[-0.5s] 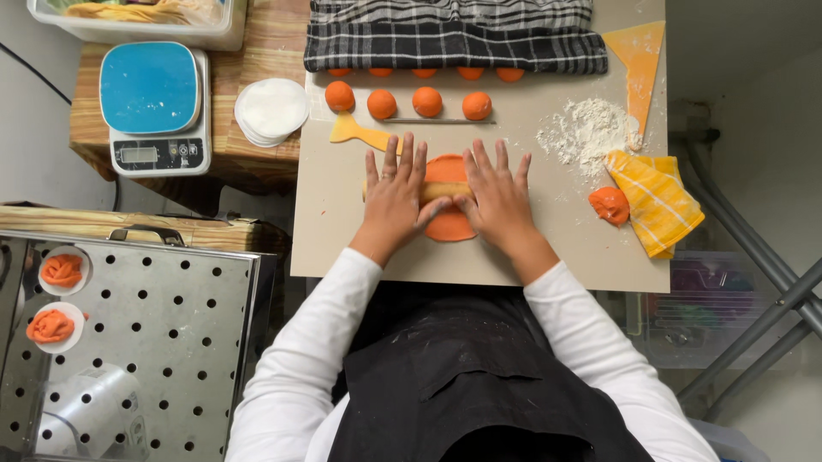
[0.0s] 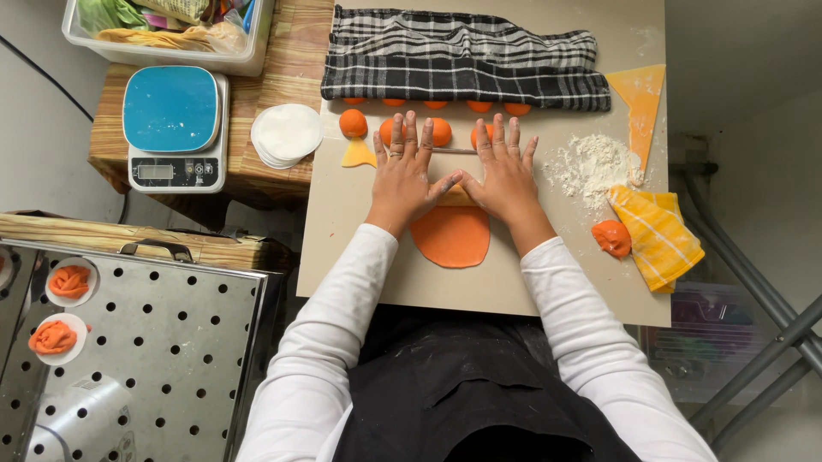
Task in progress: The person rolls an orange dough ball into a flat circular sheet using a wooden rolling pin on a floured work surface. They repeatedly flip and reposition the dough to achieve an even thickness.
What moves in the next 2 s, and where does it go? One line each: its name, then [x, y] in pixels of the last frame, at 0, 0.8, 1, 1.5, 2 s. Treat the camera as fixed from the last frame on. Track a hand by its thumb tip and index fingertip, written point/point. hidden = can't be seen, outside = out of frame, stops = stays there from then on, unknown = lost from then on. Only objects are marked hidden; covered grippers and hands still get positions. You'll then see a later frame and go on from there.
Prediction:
wooden rolling pin: [453, 195] [448, 189] [447, 186] [452, 178] [452, 168]
left hand: [462, 177]/[430, 122] [435, 204]/[423, 176] [434, 203]/[422, 179] [432, 194]/[420, 167] [419, 180]/[399, 145]
right hand: [455, 177]/[479, 123] [469, 199]/[469, 175] [465, 194]/[463, 169] [476, 191]/[485, 164] [483, 181]/[495, 159]

